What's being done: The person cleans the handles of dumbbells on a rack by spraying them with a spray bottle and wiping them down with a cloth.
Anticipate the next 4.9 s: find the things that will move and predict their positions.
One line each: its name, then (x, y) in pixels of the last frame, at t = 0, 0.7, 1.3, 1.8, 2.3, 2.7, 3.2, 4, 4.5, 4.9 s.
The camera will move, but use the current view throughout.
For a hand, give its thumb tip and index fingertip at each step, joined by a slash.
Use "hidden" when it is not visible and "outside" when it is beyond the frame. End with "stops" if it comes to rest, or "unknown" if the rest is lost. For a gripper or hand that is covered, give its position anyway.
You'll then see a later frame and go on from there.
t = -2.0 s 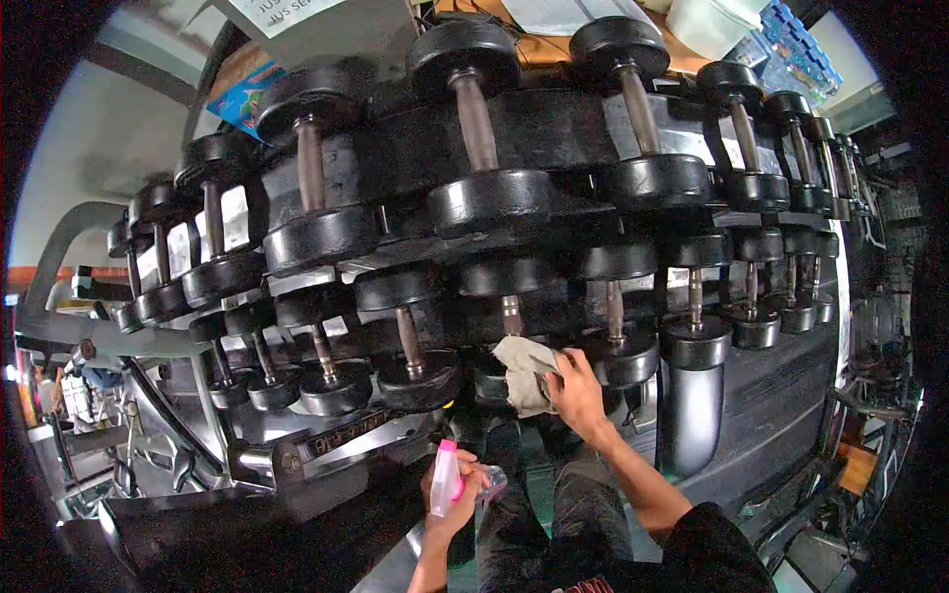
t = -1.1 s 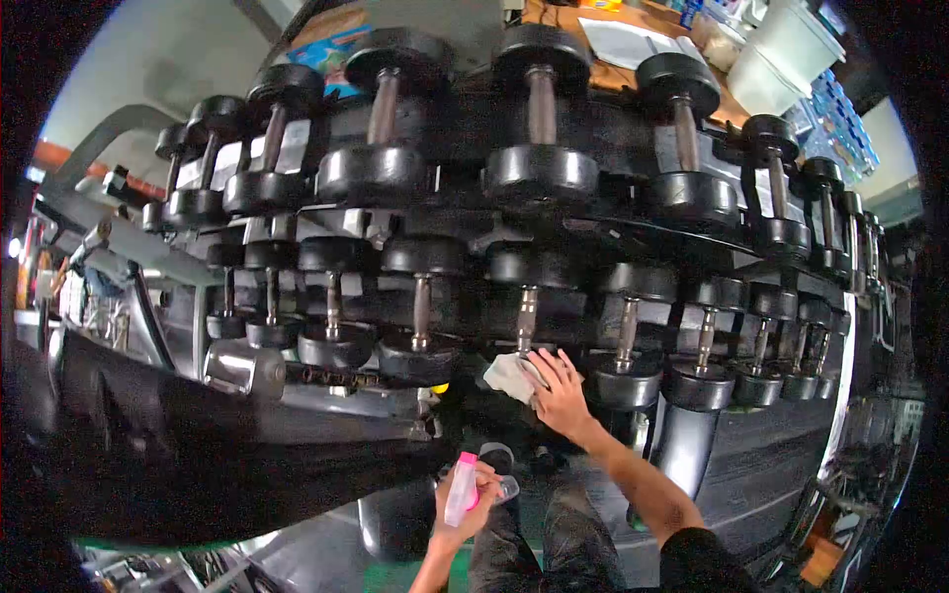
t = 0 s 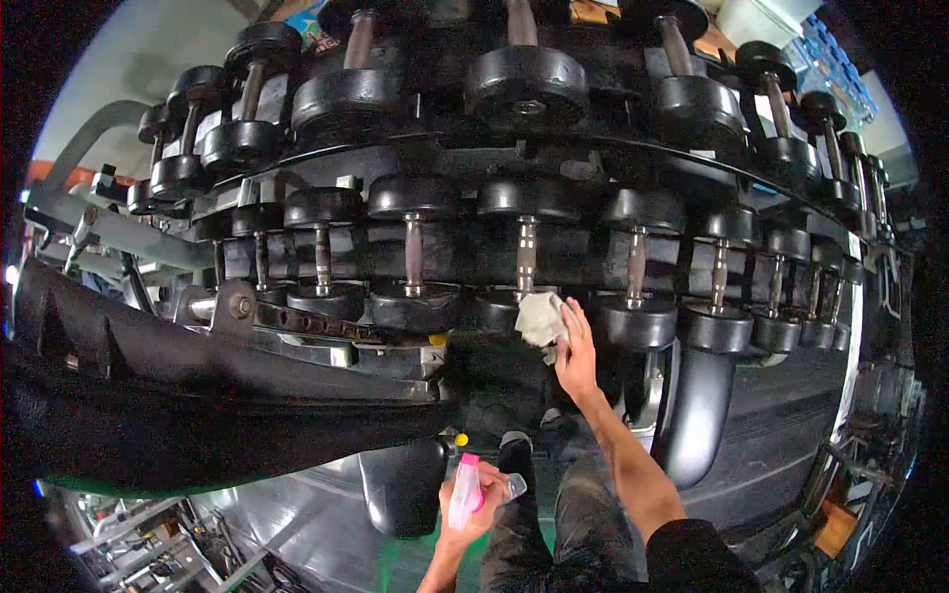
spray bottle with pink and white trigger head: (480, 488) (466, 500) (460, 499) (466, 501) (467, 505) (465, 505) (456, 508) outside outside outside
grey-beige cleaning cloth: (540, 320) (479, 314) (557, 321) (510, 346) (527, 350) (524, 368) (468, 347) (650, 522) (729, 560) (803, 521)
left hand: (496, 481)/(494, 482) (485, 493)/(485, 503) (479, 490)/(478, 492) (485, 493)/(483, 483) (486, 495)/(485, 499) (485, 495)/(480, 500) (477, 500)/(471, 501) outside outside outside
right hand: (562, 332)/(563, 303) (459, 332)/(461, 328) (565, 343)/(566, 321) (548, 324)/(541, 320) (532, 334)/(526, 332) (536, 362)/(526, 358) (488, 335)/(483, 321) (690, 519)/(660, 497) (759, 565)/(742, 537) (834, 512)/(825, 497)

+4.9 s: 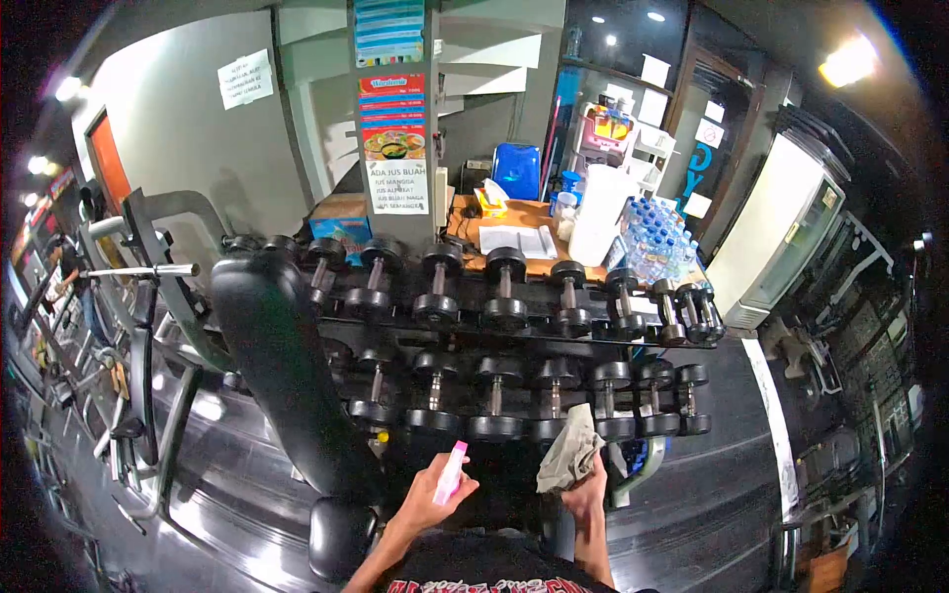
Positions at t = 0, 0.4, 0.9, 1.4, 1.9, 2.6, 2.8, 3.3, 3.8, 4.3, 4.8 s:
spray bottle with pink and white trigger head: (449, 477) (473, 452) (475, 407) (482, 298) (497, 266) (507, 278) (505, 281) (506, 283) (508, 281) (509, 277) (501, 275)
grey-beige cleaning cloth: (569, 451) (582, 454) (569, 414) (545, 314) (534, 260) (489, 262) (497, 254) (531, 264) (506, 252) (500, 249) (528, 266)
left hand: (475, 480)/(464, 455) (495, 454)/(484, 431) (491, 398)/(479, 386) (494, 296)/(490, 283) (508, 259)/(506, 255) (513, 274)/(511, 265) (513, 276)/(510, 267) (514, 280)/(510, 270) (517, 277)/(512, 269) (516, 274)/(513, 264) (511, 271)/(508, 264)
right hand: (597, 444)/(576, 434) (604, 448)/(590, 440) (595, 395)/(571, 391) (568, 300)/(546, 300) (540, 252)/(535, 253) (478, 272)/(476, 268) (486, 262)/(481, 260) (531, 264)/(530, 268) (487, 254)/(480, 251) (488, 252)/(484, 250) (532, 260)/(533, 262)

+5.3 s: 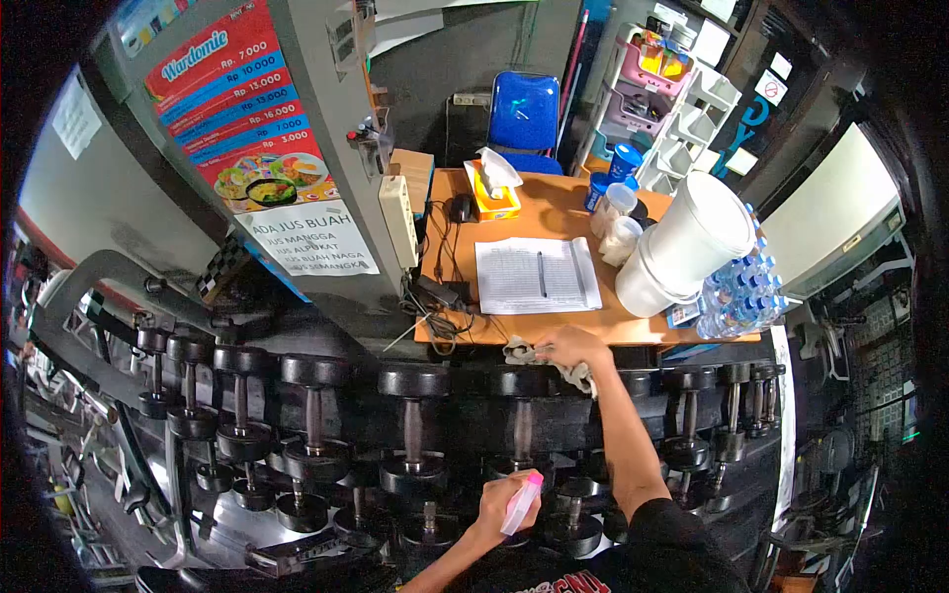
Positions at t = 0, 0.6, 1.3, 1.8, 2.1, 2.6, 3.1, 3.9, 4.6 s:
spray bottle with pink and white trigger head: (520, 504) (523, 510) (532, 517) (520, 509) (526, 511) (509, 536) (499, 546) (512, 528) (486, 543)
grey-beige cleaning cloth: (546, 360) (518, 358) (486, 381) (576, 426) (552, 414) (482, 451) (556, 423) (589, 442) (540, 452)
left hand: (538, 486)/(533, 480) (540, 492)/(534, 486) (546, 503)/(542, 492) (536, 492)/(535, 482) (542, 491)/(543, 484) (523, 513)/(524, 511) (509, 533)/(508, 528) (527, 510)/(522, 508) (497, 524)/(493, 522)
right hand: (538, 350)/(539, 347) (520, 352)/(518, 351) (494, 367)/(480, 367) (584, 414)/(573, 408) (571, 400)/(560, 399) (499, 448)/(487, 439) (573, 423)/(563, 401) (595, 442)/(591, 424) (536, 434)/(526, 419)

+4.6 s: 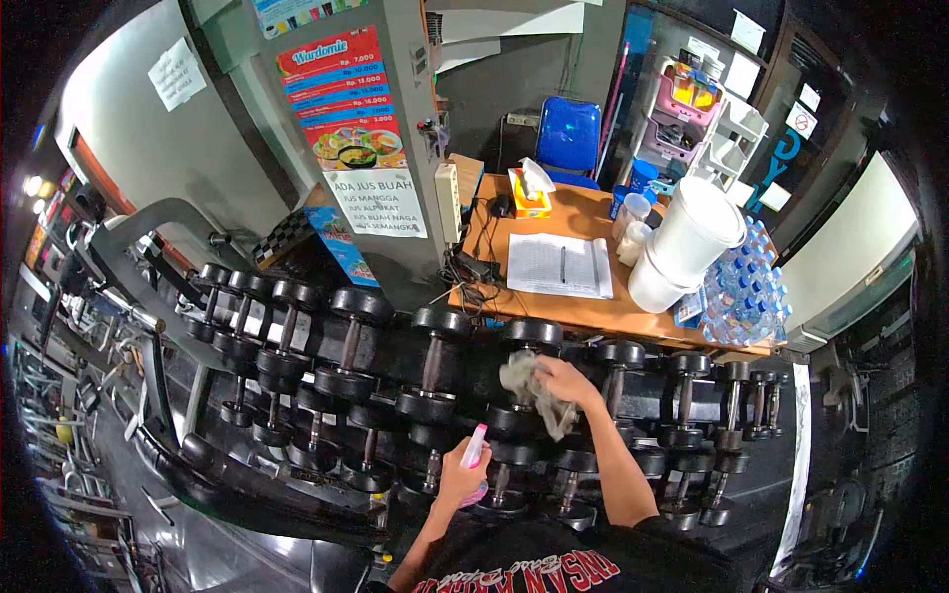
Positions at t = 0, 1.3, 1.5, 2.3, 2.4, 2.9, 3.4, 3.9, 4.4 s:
spray bottle with pink and white trigger head: (474, 466) (467, 456) (469, 464) (463, 469) (467, 471) (487, 465) (489, 463) (476, 473) (448, 490)
grey-beige cleaning cloth: (535, 390) (545, 402) (536, 398) (502, 398) (525, 392) (548, 396) (548, 396) (526, 362) (498, 395)
left hand: (488, 447)/(485, 445) (485, 445)/(482, 442) (486, 453)/(485, 450) (481, 453)/(480, 446) (486, 450)/(485, 443) (499, 440)/(494, 422) (500, 437)/(493, 416) (493, 452)/(491, 440) (460, 472)/(455, 452)
right hand: (534, 371)/(527, 359) (547, 407)/(543, 399) (540, 405)/(537, 397) (520, 400)/(520, 391) (543, 401)/(544, 391) (560, 411)/(560, 401) (561, 409)/(560, 400) (531, 382)/(534, 370) (509, 397)/(505, 388)

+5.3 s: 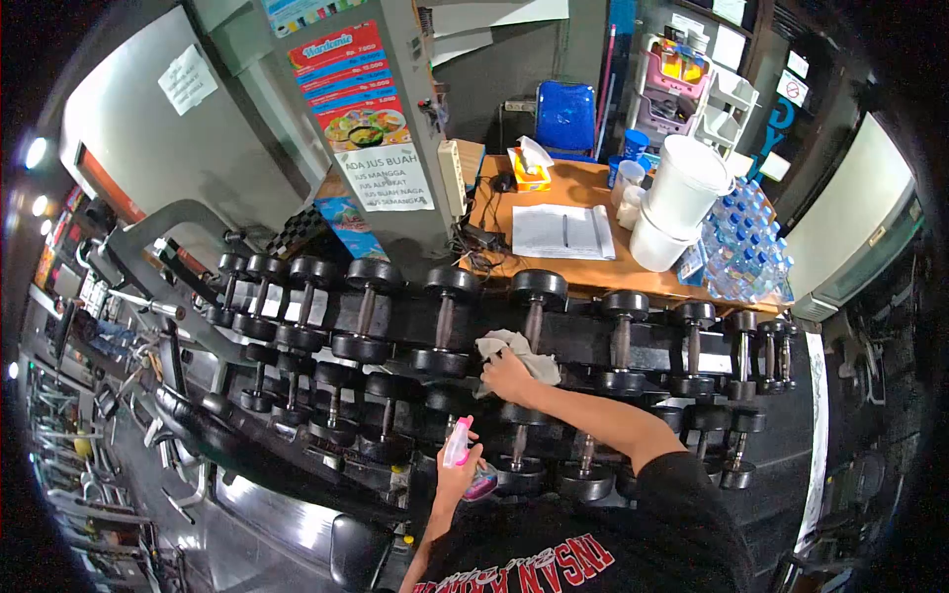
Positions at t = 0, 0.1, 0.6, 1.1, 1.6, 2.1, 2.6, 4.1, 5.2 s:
spray bottle with pink and white trigger head: (469, 463) (466, 466) (476, 465) (482, 460) (469, 454) (466, 449) (484, 440) (461, 442) (459, 457)
grey-beige cleaning cloth: (517, 357) (516, 355) (520, 372) (565, 385) (523, 368) (520, 369) (556, 411) (499, 412) (555, 397)
left hand: (479, 443)/(473, 423) (476, 449)/(471, 432) (487, 448)/(481, 423) (492, 442)/(488, 417) (476, 435)/(472, 418) (475, 431)/(473, 417) (497, 420)/(496, 406) (466, 423)/(463, 415) (470, 447)/(472, 435)
right hand: (498, 382)/(493, 375) (493, 382)/(490, 375) (540, 389)/(525, 388) (569, 394)/(569, 389) (496, 383)/(486, 371) (502, 383)/(497, 380) (559, 404)/(558, 403) (518, 414)/(508, 405) (578, 385)/(566, 375)

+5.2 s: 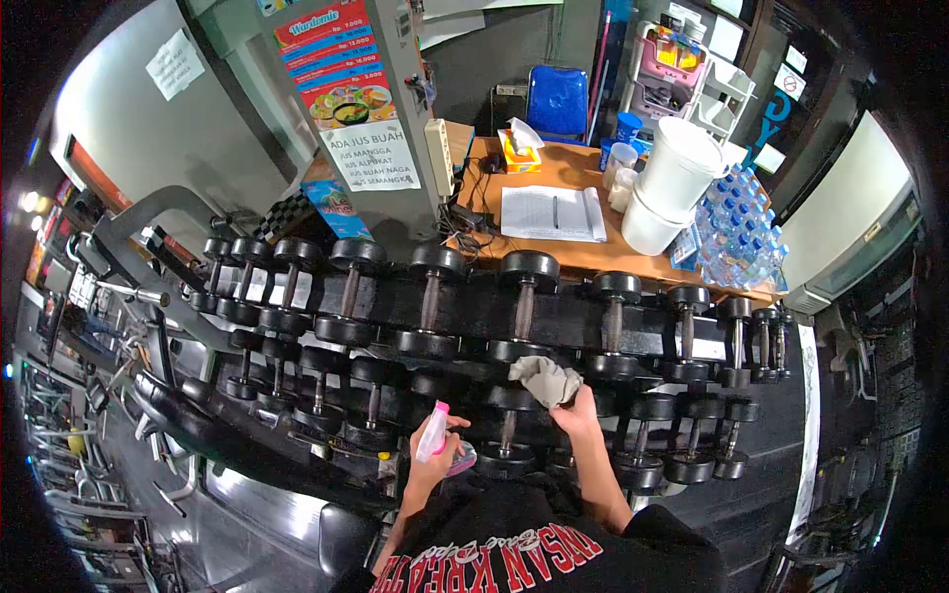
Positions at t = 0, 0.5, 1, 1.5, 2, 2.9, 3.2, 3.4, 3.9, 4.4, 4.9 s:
spray bottle with pink and white trigger head: (443, 443) (453, 465) (430, 489) (451, 463) (454, 453) (448, 449) (454, 451) stops
grey-beige cleaning cloth: (544, 381) (554, 432) (523, 444) (526, 441) (495, 389) (522, 392) (502, 389) (532, 396) (506, 388) (483, 381) (484, 389)
left hand: (455, 433)/(457, 419) (464, 455)/(467, 442) (444, 481)/(449, 469) (462, 461)/(468, 453) (464, 452)/(467, 446) (460, 448)/(461, 443) (467, 450)/(468, 445) (467, 448)/(468, 441) (467, 452)/(467, 445) (468, 449)/(468, 442) (474, 452)/(475, 443)
right hand: (569, 369)/(555, 358) (568, 432)/(556, 407) (557, 432)/(545, 413) (540, 440)/(544, 421) (483, 403)/(478, 391) (518, 404)/(518, 387) (498, 403)/(492, 389) (535, 394)/(540, 382) (521, 376)/(522, 371) (525, 378)/(526, 373) (532, 375)/(532, 370)

